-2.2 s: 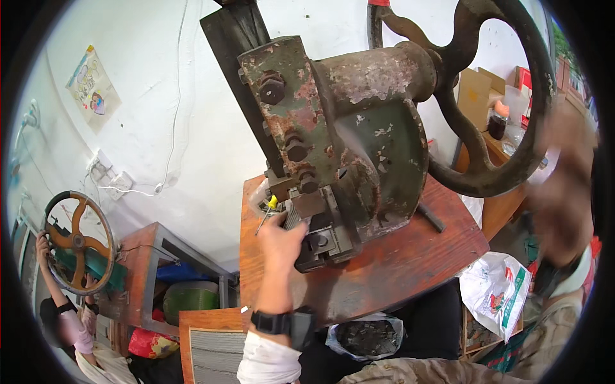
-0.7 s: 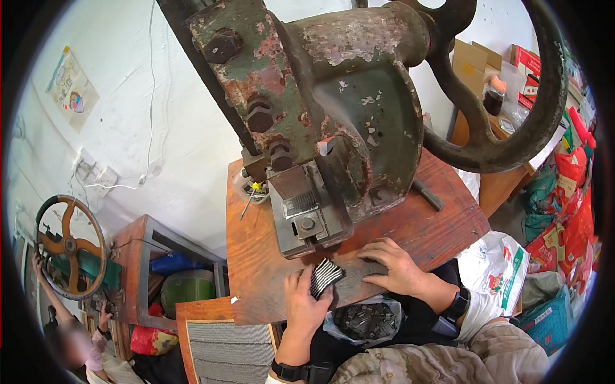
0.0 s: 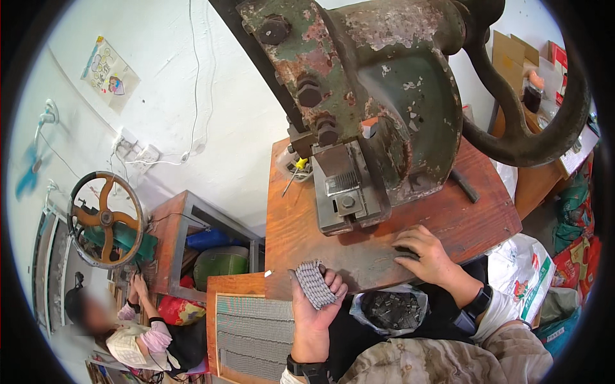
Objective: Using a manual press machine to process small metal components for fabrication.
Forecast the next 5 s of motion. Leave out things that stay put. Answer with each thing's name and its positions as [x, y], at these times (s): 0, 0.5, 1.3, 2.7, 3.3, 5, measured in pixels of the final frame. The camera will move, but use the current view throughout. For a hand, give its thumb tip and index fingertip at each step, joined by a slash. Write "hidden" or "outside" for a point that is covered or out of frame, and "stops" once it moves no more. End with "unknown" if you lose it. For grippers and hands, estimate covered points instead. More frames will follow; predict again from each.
stack of small gray metal strips: [314, 285] [337, 314] hidden hidden hidden hidden
left hand: [287, 269]/[319, 270] [314, 297]/[343, 304] [232, 364]/[222, 363] [234, 366]/[228, 356] [237, 365]/[228, 357] [341, 179]/[328, 174]
right hand: [399, 261]/[397, 244] [398, 260]/[396, 245] [414, 249]/[411, 240] [440, 227]/[437, 223] [441, 226]/[438, 222] [391, 263]/[392, 255]

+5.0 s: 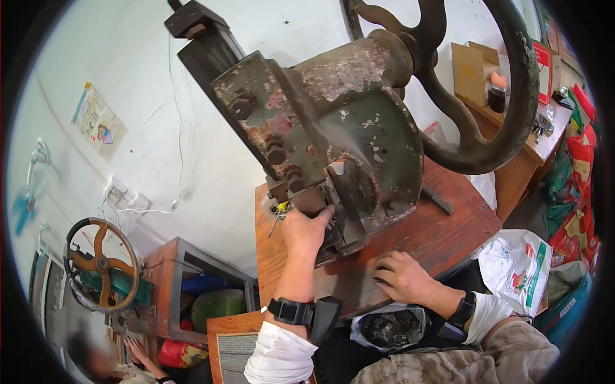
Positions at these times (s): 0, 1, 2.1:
left hand: [321, 216]/[309, 212] [309, 217]/[307, 204] [313, 224]/[314, 209]
right hand: [379, 285]/[378, 277] [321, 229]/[337, 190] [333, 222]/[335, 198]

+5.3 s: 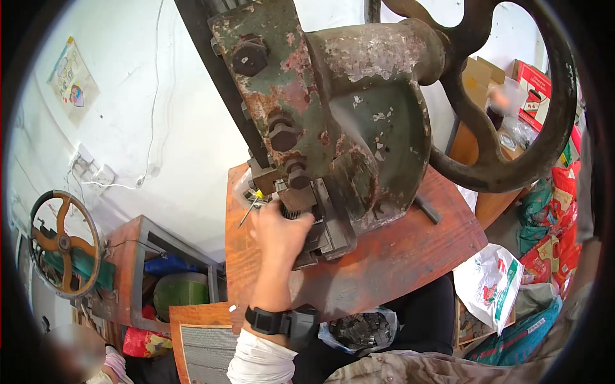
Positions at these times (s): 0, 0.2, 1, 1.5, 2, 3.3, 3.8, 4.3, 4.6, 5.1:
stack of small gray metal strips: [297, 211] [278, 221] [324, 292] [328, 292] [318, 296] hidden hidden hidden hidden hidden
stack of small gray metal strips: hidden hidden hidden hidden hidden hidden outside outside outside [254, 264]
left hand: [300, 213]/[281, 207] [301, 219]/[284, 206] [321, 308]/[299, 280] [333, 301]/[307, 276] [327, 296]/[311, 289] outside outside outside outside [248, 274]/[242, 262]

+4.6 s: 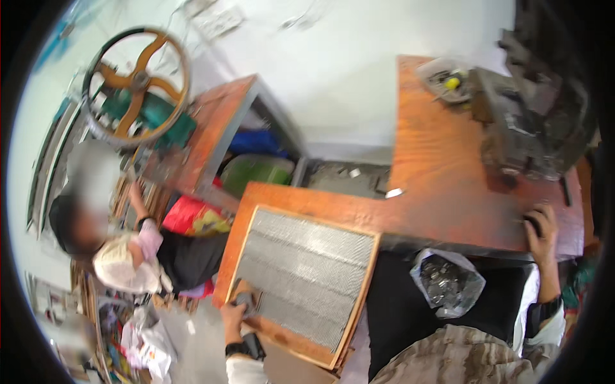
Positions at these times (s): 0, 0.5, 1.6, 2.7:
stack of small gray metal strips: [244, 301] [439, 150] [490, 126] [466, 131]
left hand: [243, 307]/[240, 305] [436, 157]/[422, 143] [472, 118]/[472, 101] [456, 127]/[456, 109]
right hand: [527, 223]/[530, 216] [511, 229]/[515, 220] [502, 136]/[514, 121] unknown

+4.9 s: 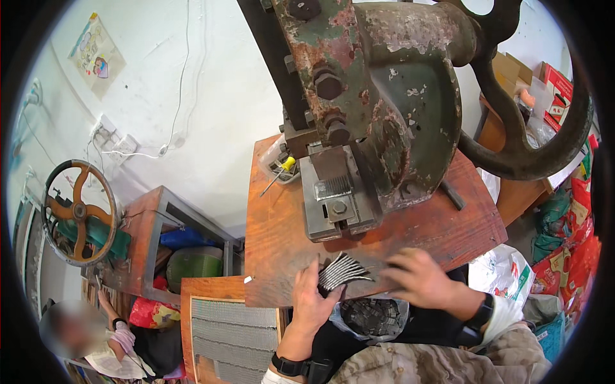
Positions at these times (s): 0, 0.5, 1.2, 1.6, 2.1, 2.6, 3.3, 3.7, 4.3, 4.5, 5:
stack of small gray metal strips: [341, 272] [341, 271] [295, 298] [306, 317] [352, 326] hidden hidden hidden hidden hidden hidden
stack of small gray metal strips: hidden hidden hidden hidden hidden hidden [225, 369] [224, 368] [290, 285] [334, 267] [320, 271]
left hand: [340, 285]/[320, 257] [346, 288]/[321, 256] [265, 282]/[299, 278] [281, 303]/[311, 300] [338, 314]/[348, 316] [222, 365]/[214, 365] [231, 371]/[221, 363] [228, 372]/[217, 364] [288, 301]/[278, 280] [334, 280]/[325, 258] [323, 279]/[310, 258]
right hand: [394, 297]/[387, 271] [360, 276]/[350, 247] [383, 266]/[380, 247] [381, 265]/[379, 247] [380, 267]/[378, 251] [391, 262]/[387, 249] [401, 252]/[397, 242] [400, 250]/[395, 241] [382, 267]/[380, 254] [363, 289]/[363, 249] [362, 277]/[359, 245]

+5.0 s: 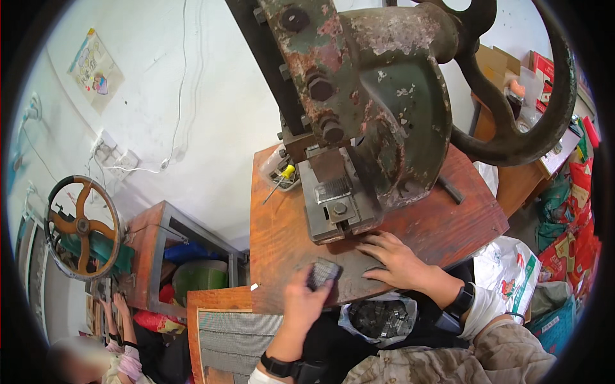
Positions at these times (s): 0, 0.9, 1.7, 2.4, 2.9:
large dark press handwheel with red grip: [469, 29] [469, 29] [469, 29] [469, 29] [488, 36]
stack of small gray metal strips: [324, 275] [325, 193] [334, 188] [333, 188] [348, 189]
left hand: [328, 282]/[314, 262] [311, 192]/[308, 177] [320, 194]/[323, 177] [320, 194]/[324, 174] [326, 196]/[328, 180]
right hand: [366, 277]/[361, 246] [368, 249]/[370, 228] [334, 199]/[350, 165] [338, 195]/[349, 166] unknown

